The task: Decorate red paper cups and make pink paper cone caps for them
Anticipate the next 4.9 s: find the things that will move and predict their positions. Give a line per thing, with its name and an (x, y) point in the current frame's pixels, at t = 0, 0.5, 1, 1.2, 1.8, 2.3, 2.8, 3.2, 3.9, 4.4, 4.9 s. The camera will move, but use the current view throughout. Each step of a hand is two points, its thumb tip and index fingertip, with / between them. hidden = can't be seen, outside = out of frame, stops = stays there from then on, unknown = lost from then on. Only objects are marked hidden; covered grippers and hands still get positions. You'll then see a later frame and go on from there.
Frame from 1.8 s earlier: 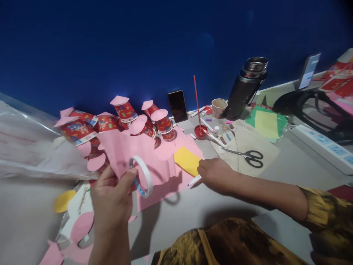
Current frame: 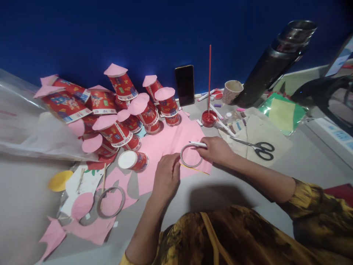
white marker with blue end: (199, 144) (213, 171) (218, 171) (217, 172) (209, 176) (211, 177) stops
left hand: (178, 163)/(182, 157) (179, 164)/(181, 155) (192, 167)/(185, 146) (188, 166)/(183, 146) (188, 166)/(184, 148) (191, 167)/(182, 145) (189, 166)/(180, 145) (187, 166)/(179, 145) (191, 166)/(183, 146) (192, 166)/(182, 145) (188, 167)/(182, 147)
right hand: (197, 148)/(201, 149) (208, 164)/(205, 165) (214, 177)/(205, 170) (213, 177)/(206, 172) (203, 165)/(204, 175) (206, 172)/(197, 171) (207, 172)/(197, 170) (205, 172)/(196, 170) (204, 171)/(201, 174) (205, 171)/(204, 174) (209, 170)/(203, 171)

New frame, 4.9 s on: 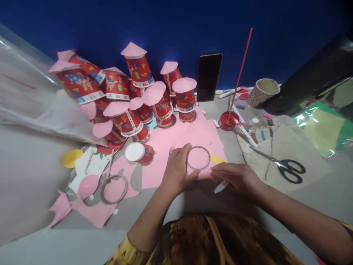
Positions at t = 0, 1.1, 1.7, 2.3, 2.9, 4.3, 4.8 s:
white marker with blue end: (222, 186) (218, 182) (219, 182) (215, 172) (223, 181) (228, 153) (206, 139)
right hand: (218, 178)/(211, 177) (215, 175)/(206, 169) (215, 173)/(205, 169) (211, 172)/(206, 160) (218, 175)/(213, 167) (232, 159)/(223, 142) (204, 144)/(207, 145)

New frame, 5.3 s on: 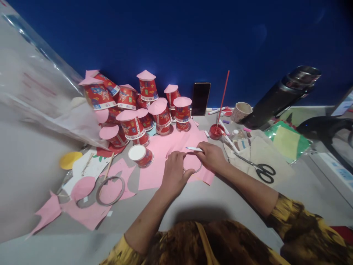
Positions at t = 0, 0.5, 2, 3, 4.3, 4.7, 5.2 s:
white marker with blue end: (195, 149) (195, 150) (197, 157) (198, 158) (194, 156) (191, 156) (215, 145)
left hand: (191, 168)/(188, 155) (190, 174)/(191, 179) (196, 186)/(194, 174) (195, 186)/(194, 174) (194, 186)/(194, 177) (194, 186)/(194, 176) (191, 183)/(192, 178)
right hand: (195, 151)/(197, 153) (194, 151)/(197, 153) (194, 159)/(192, 159) (193, 159)/(190, 158) (189, 155)/(196, 160) (186, 155)/(191, 163) (210, 144)/(209, 146)

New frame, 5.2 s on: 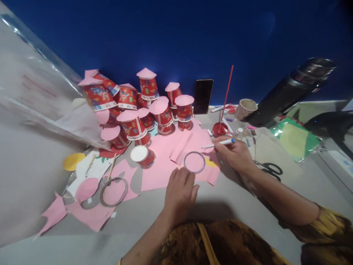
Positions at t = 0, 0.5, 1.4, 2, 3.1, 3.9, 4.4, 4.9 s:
white tape roll: (195, 162) (196, 162) (194, 162) (195, 162) (166, 177) stops
creased pink paper sheet: (190, 158) (190, 158) (190, 158) (190, 158) (190, 158) (198, 158) (191, 163) (177, 154)
white marker with blue end: (219, 144) (221, 158) (212, 163) (228, 149) (222, 159) (228, 155) (229, 165) (244, 164)
left hand: (195, 183)/(196, 178) (199, 171)/(196, 147) (200, 171)/(193, 150) (199, 169)/(194, 150) (196, 178)/(195, 177) (201, 178)/(205, 178) unknown
right hand: (214, 143)/(213, 145) (217, 162)/(211, 158) (205, 162)/(204, 162) (221, 147)/(218, 152) (218, 167)/(215, 163) (222, 160)/(221, 157) (223, 176)/(222, 169) (261, 170)/(257, 167)

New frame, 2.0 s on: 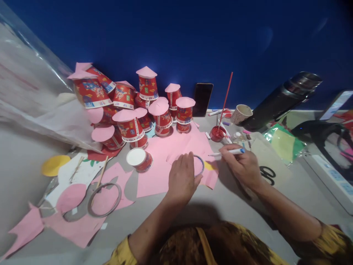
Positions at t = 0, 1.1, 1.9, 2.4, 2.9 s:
white tape roll: (194, 166) (166, 183) stops
creased pink paper sheet: (192, 159) (188, 162) (196, 161) (190, 167) (174, 157)
white marker with blue end: (228, 152) (221, 162) (227, 158) (228, 169) (241, 168)
left hand: (198, 173)/(193, 153) (198, 183)/(195, 182) (203, 183)/(205, 182) unknown
right hand: (222, 151)/(218, 156) (217, 170)/(214, 167) (222, 163)/(220, 161) (222, 180)/(221, 172) (257, 174)/(253, 170)

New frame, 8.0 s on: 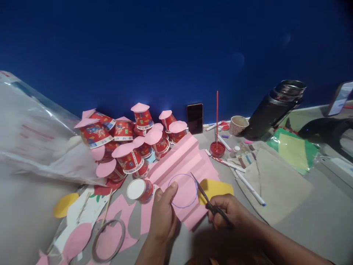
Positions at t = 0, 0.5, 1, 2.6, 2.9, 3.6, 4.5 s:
creased pink paper sheet: (181, 177) (179, 179) (180, 179) (188, 189) (189, 191) (194, 197) (198, 202)
black-handled scissors: (208, 202) (207, 202) (207, 205) (215, 211) (216, 212) (220, 216) (221, 219)
left hand: (179, 182)/(168, 191) (177, 182)/(169, 188) (177, 181)/(169, 187) (182, 186)/(174, 187) (181, 186)/(171, 189) (182, 193)/(171, 192) (188, 198)/(178, 198)
right hand: (215, 224)/(214, 222) (215, 226)/(214, 225) (213, 226)/(215, 225) (219, 234)/(224, 231) (220, 235)/(227, 234) (225, 239)/(230, 240) (228, 245)/(234, 243)

